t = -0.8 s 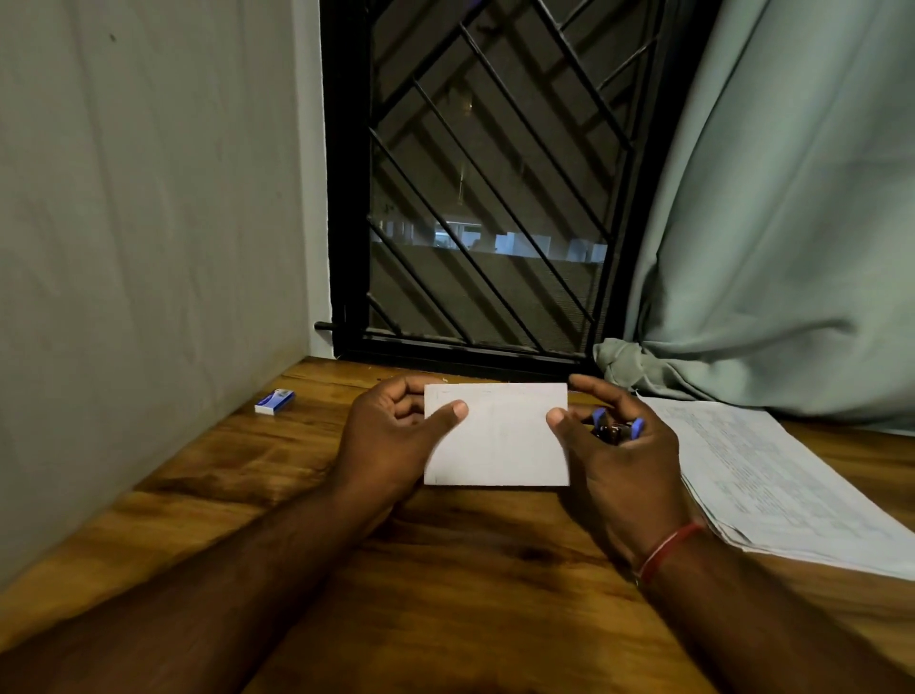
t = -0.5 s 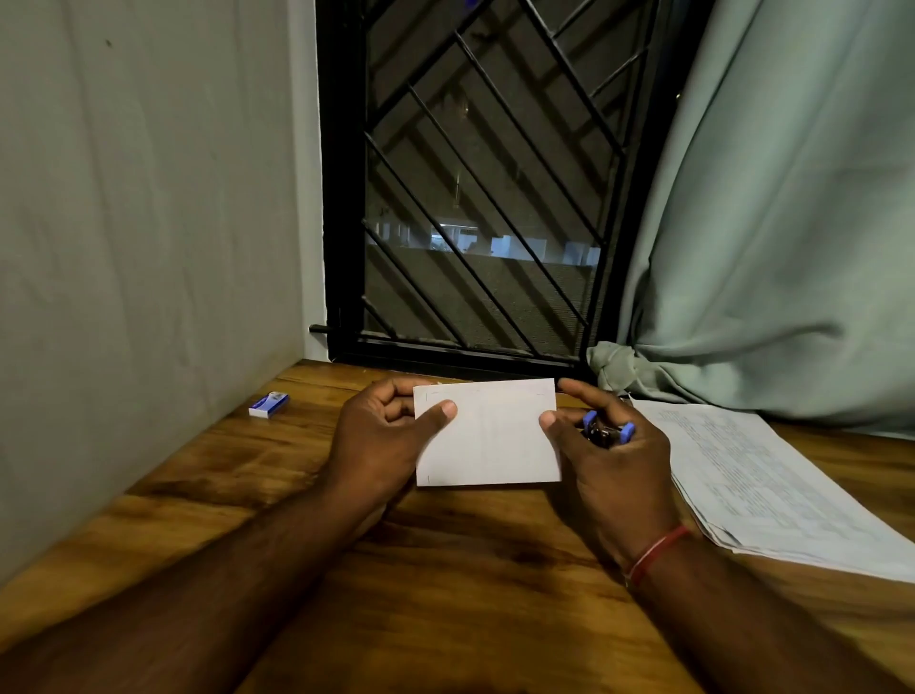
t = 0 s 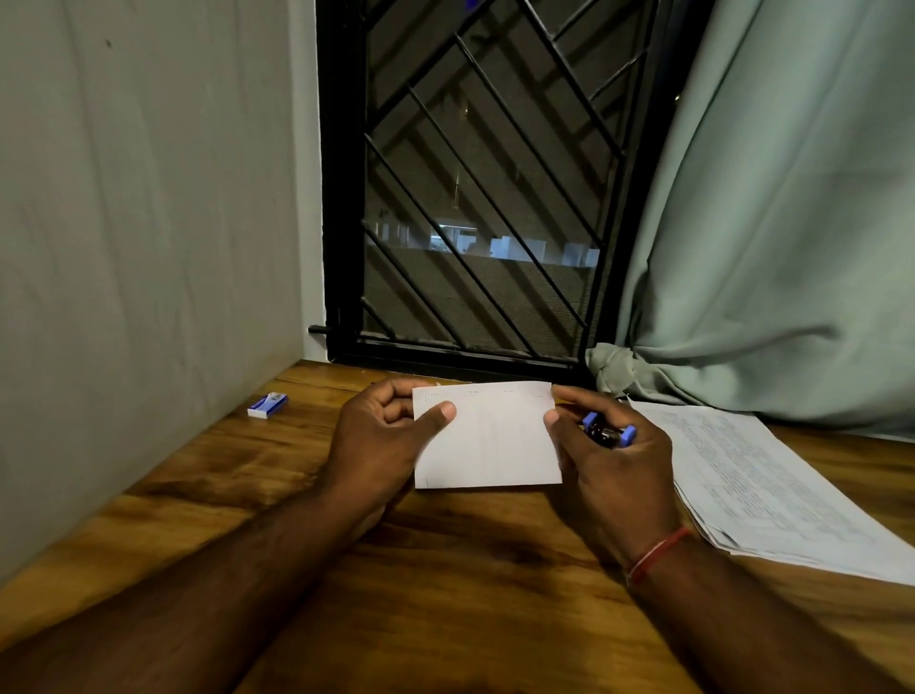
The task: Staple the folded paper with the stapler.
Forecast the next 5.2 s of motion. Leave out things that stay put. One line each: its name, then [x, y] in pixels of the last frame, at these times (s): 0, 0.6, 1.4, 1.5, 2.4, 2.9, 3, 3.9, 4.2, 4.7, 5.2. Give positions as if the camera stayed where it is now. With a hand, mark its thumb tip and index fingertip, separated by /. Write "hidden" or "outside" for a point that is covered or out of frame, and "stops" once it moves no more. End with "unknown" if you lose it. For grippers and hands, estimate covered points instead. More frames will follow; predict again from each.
folded white paper: [486, 435] [487, 434] [485, 454] [485, 454] [481, 456] [487, 458] [490, 461] [519, 441] [514, 439] [509, 443] [507, 425]
blue and black stapler: [606, 432] [601, 435] [577, 446] [578, 444] [570, 448] [603, 426] [607, 424] [643, 411] [638, 412] stops
left hand: [450, 408]/[433, 389] [451, 407]/[433, 387] [477, 407]/[482, 381] [475, 411]/[483, 382] [490, 434]/[496, 414] [483, 434]/[487, 412] [483, 434]/[485, 412] [476, 434]/[476, 418] [473, 429]/[477, 412] [485, 435]/[486, 415] [459, 411]/[457, 386]
right hand: [557, 416]/[562, 392] [556, 415]/[561, 388] [513, 424]/[545, 361] [514, 422]/[544, 360] [518, 434]/[508, 418] [551, 415]/[552, 412] [556, 412]/[558, 409] [594, 398]/[595, 391] [588, 400]/[589, 393] [582, 404]/[583, 394] [583, 406]/[585, 394]

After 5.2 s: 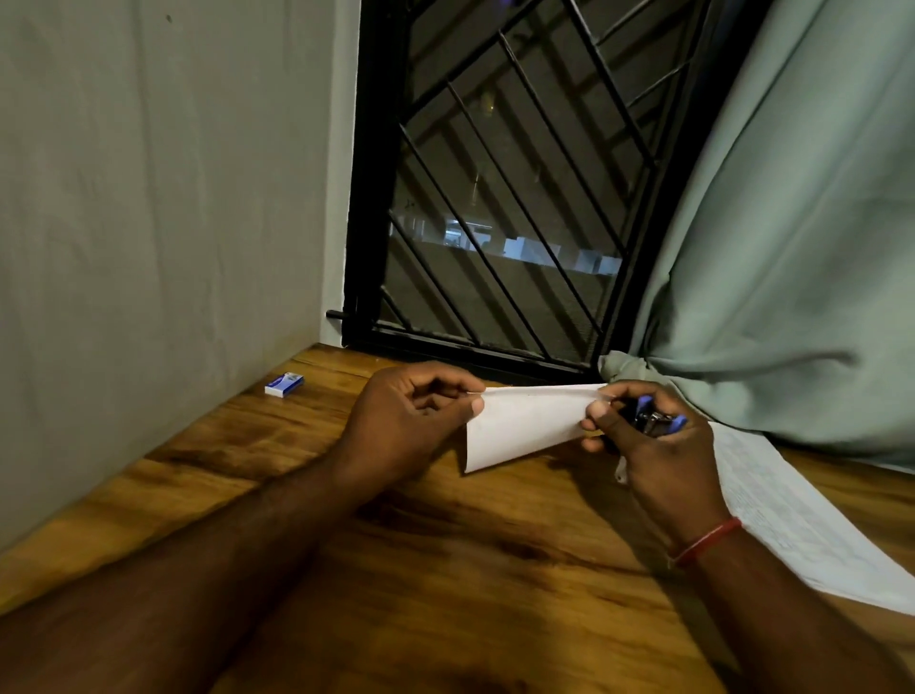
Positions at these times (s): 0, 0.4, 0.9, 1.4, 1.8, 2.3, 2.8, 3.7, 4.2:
folded white paper: [526, 422] [511, 368] [525, 405] [514, 402] [524, 459] [630, 473] [638, 473] stops
blue and black stapler: [648, 422] [642, 434] [624, 432] [598, 442] [622, 442] [690, 465] [542, 494] [455, 426] [320, 392]
left hand: [477, 405]/[478, 381] [437, 391]/[454, 390] [473, 416]/[475, 379] [481, 435]/[471, 413] [471, 428]/[481, 400] [494, 451]/[479, 393] [543, 503]/[520, 460] [442, 434]/[438, 433] [305, 405]/[303, 410]
right hand: [600, 411]/[603, 399] [597, 428]/[609, 416] [575, 417]/[592, 400] [543, 444]/[555, 417] [574, 449]/[577, 437] [662, 497]/[678, 487] [522, 455]/[515, 452] [500, 454]/[512, 420] [470, 492]/[480, 445]

